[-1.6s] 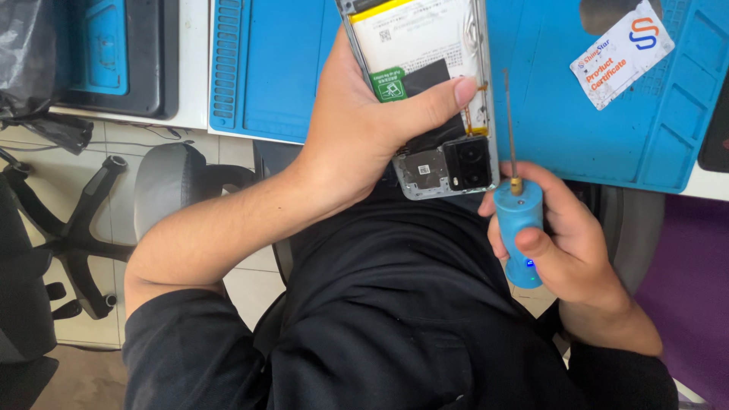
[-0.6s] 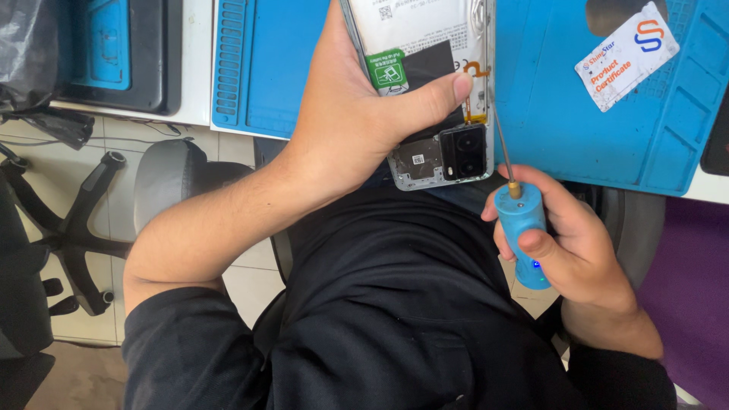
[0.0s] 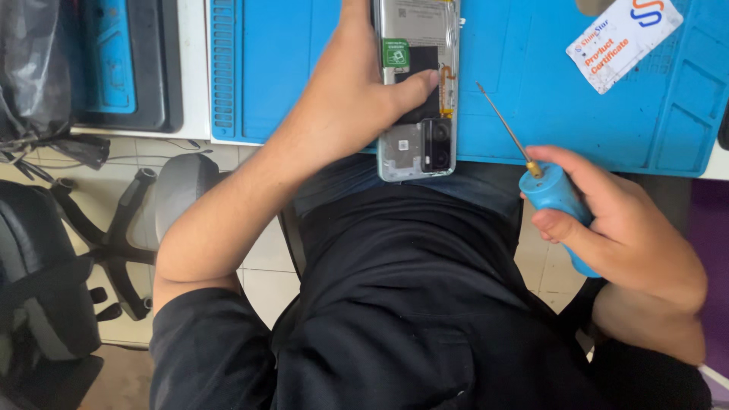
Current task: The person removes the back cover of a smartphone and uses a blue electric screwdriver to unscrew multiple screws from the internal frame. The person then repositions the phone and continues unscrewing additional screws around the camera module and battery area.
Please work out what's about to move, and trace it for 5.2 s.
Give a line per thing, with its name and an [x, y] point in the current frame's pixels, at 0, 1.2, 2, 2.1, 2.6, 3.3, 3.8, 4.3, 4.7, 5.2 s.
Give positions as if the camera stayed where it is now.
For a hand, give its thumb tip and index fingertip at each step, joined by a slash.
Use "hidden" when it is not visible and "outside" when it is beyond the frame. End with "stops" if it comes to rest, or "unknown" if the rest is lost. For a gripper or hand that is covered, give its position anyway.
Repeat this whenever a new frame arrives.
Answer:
smartphone with back cover removed: [418, 61] [433, 76] [433, 76] [433, 76] [436, 85] [440, 82] [413, 86] stops
blue electric screwdriver: [556, 207] [521, 227] [533, 235] [536, 236] [543, 237] [548, 235] [570, 224] [545, 227] [533, 239] [537, 233]
left hand: [433, 77]/outside [421, 168]/[423, 148] [326, 39]/[374, 1] [364, 69]/[411, 39] [426, 120]/[453, 96] [436, 116]/[452, 99] [436, 100]/[433, 87] [369, 36]/outside [442, 154]/[439, 142] [344, 20]/[333, 16]
right hand: [534, 221]/[530, 159] [520, 259]/[492, 196] [518, 219]/[501, 164] [522, 218]/[505, 164] [532, 217]/[507, 170] [534, 215]/[503, 182] [564, 213]/[536, 166] [530, 233]/[510, 184] [524, 252]/[496, 200] [525, 237]/[498, 188]

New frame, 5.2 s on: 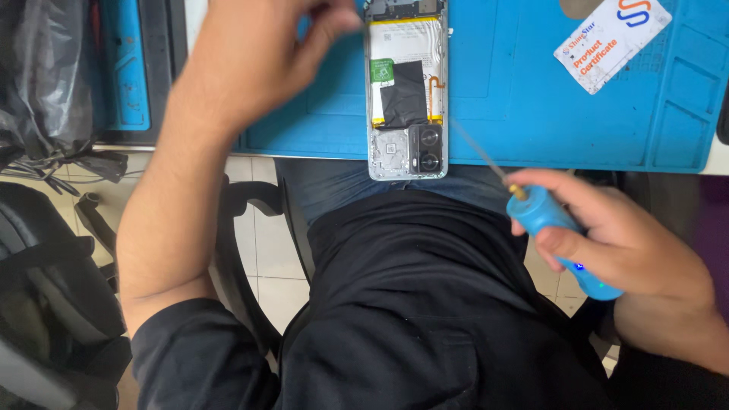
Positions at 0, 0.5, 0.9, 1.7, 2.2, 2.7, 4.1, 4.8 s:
smartphone with back cover removed: [408, 85] [408, 85] [419, 87] [362, 108] [359, 119] [348, 108] [309, 90] [355, 104]
blue electric screwdriver: [551, 230] [567, 159] [521, 124] [535, 213] [533, 215] [542, 210] [550, 214] [550, 208]
left hand: [339, 24]/[329, 21] [319, 0]/outside [431, 43]/outside [384, 56]/outside [385, 64]/outside [365, 56]/outside [317, 24]/outside [367, 58]/outside
right hand: [538, 234]/[510, 185] [556, 128]/[528, 65] [502, 82]/[479, 23] [528, 213]/[504, 148] [529, 219]/[506, 150] [535, 205]/[519, 137] [539, 220]/[519, 149] [537, 211]/[521, 143]

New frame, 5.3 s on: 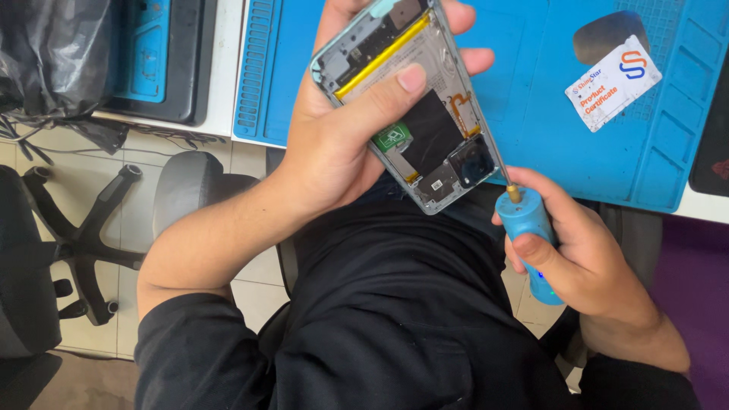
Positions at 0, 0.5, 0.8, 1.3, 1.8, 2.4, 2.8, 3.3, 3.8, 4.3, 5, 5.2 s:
smartphone with back cover removed: [410, 109] [412, 109] [430, 128] [439, 140] [442, 147] [442, 152] [440, 156] [425, 165] [426, 170] [423, 171] [423, 181] [424, 184]
left hand: [413, 80]/[403, 9] [416, 88]/[405, 23] [444, 107]/[436, 31] [459, 121]/[466, 41] [466, 130]/[473, 51] [467, 136]/[479, 62] [466, 140]/[482, 65] [456, 125]/[479, 74] [458, 128]/[482, 80] [456, 127]/[481, 79] [464, 142]/[494, 101] [466, 144]/[498, 104]

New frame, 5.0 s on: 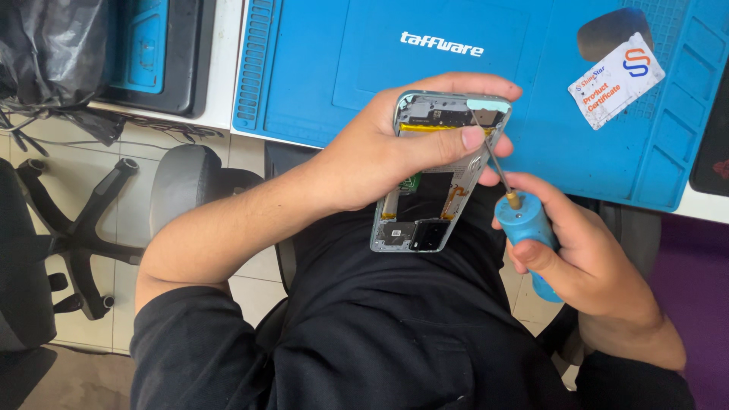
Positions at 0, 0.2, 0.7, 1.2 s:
left hand: [478, 138]/[509, 98] [479, 141]/[513, 100] [488, 149]/[518, 110] [480, 143]/[510, 106]

